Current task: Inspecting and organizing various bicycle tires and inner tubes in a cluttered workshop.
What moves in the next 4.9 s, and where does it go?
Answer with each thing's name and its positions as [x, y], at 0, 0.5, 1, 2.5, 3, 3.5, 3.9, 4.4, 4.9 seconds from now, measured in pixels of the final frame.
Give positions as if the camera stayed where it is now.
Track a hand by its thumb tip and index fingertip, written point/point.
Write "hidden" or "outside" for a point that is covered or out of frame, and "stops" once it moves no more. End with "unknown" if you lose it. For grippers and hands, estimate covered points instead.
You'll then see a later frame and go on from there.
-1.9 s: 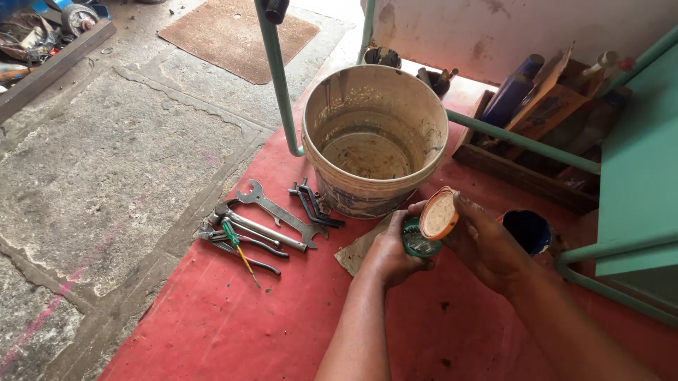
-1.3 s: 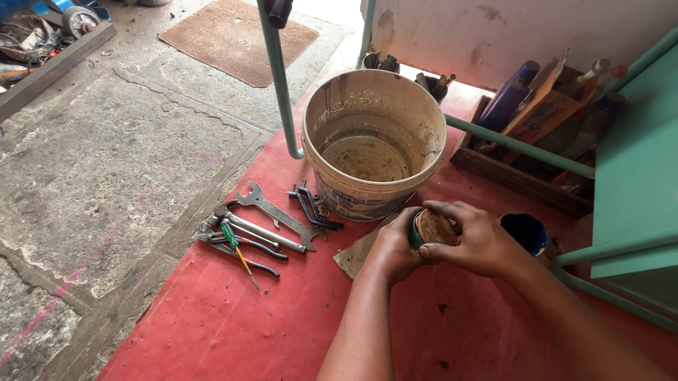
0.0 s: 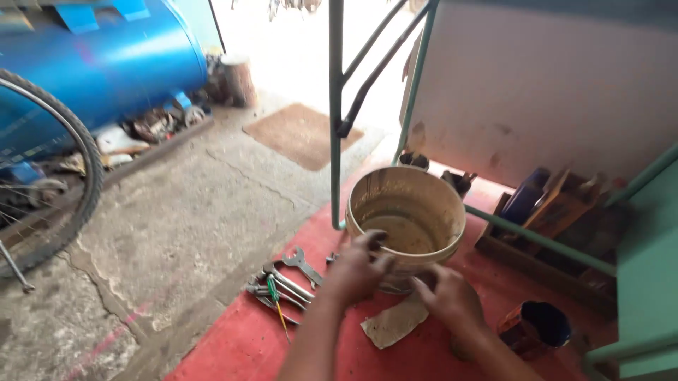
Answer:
left hand: [393, 257]/[385, 236] [244, 241]/[233, 189] [163, 189]/[151, 141] unknown
right hand: [413, 280]/[422, 273] [229, 190]/[252, 151] [95, 179]/[164, 125] unknown

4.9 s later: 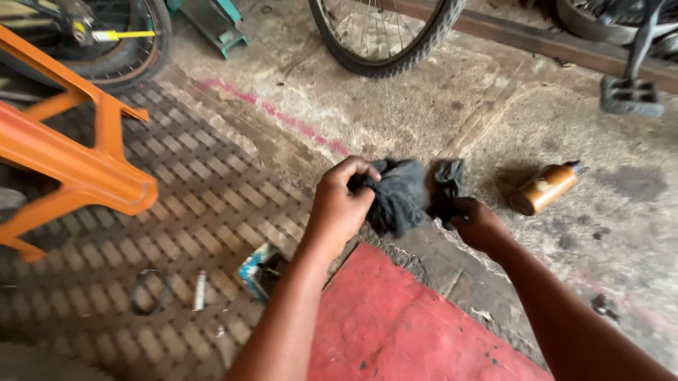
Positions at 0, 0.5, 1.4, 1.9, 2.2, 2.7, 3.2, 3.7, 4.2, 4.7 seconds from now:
black cloth rag: [403, 196] hidden hidden hidden hidden outside hidden hidden hidden hidden

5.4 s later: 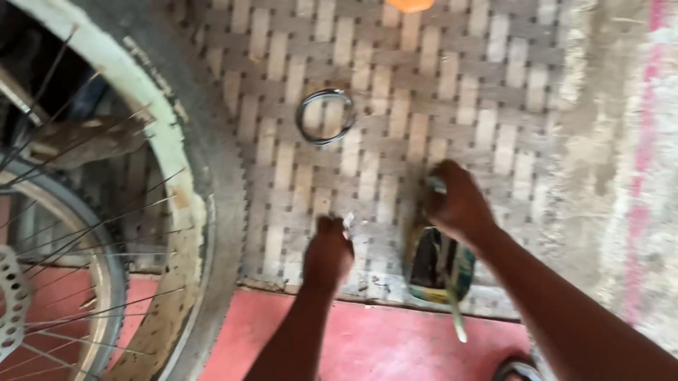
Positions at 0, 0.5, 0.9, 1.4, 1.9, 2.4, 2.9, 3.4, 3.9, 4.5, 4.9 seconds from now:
open square tin with brush: [440, 265] [433, 271] [627, 326] hidden hidden hidden hidden hidden hidden hidden hidden
small silver spanner: [346, 225] [346, 160] [478, 219] hidden hidden hidden hidden hidden hidden hidden hidden
coiled black cable: [325, 116] [325, 147] hidden hidden hidden hidden hidden hidden hidden hidden hidden
short silver metal cylinder: [436, 185] [470, 272] [662, 334] hidden hidden hidden hidden hidden hidden hidden hidden
left hand: [347, 237]/[344, 225] [330, 166]/[334, 151] [462, 241]/[455, 220] unknown
right hand: [432, 191]/[432, 173] [455, 282]/[466, 268] [642, 346]/[668, 312] unknown

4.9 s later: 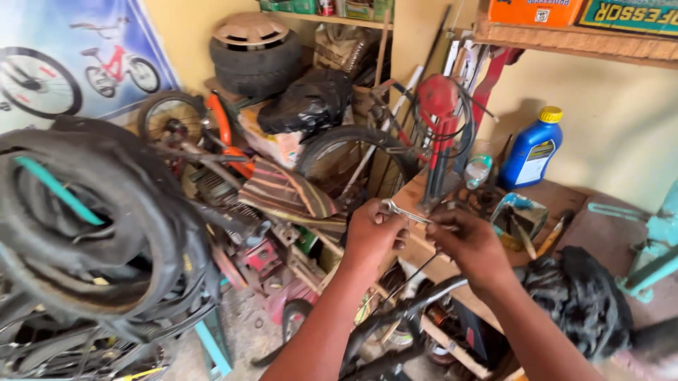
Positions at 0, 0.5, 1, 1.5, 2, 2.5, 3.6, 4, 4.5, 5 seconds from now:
small silver spanner: [411, 216] outside outside hidden hidden hidden hidden hidden hidden hidden
coiled black cable: [442, 238] [399, 341] hidden hidden hidden hidden hidden hidden hidden hidden
left hand: [403, 216]/[401, 217] outside outside unknown
right hand: [430, 231]/[430, 224] outside outside unknown

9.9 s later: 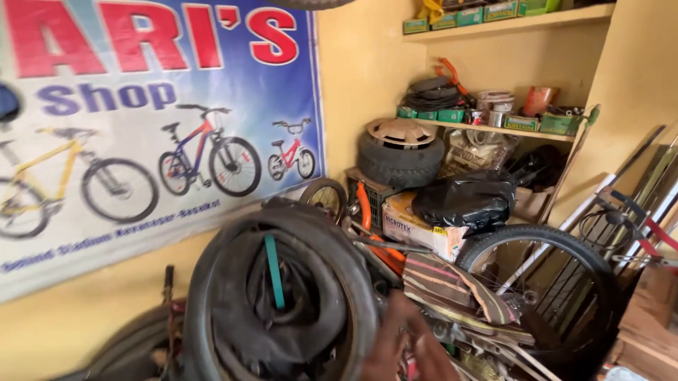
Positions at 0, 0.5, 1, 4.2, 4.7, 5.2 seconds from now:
small black scooter tire: [399, 153] [399, 153] [399, 153] [401, 142] [405, 135] [375, 122]
left hand: [366, 353]/[396, 313] [365, 283]/[358, 263] [325, 212]/[315, 199] unknown

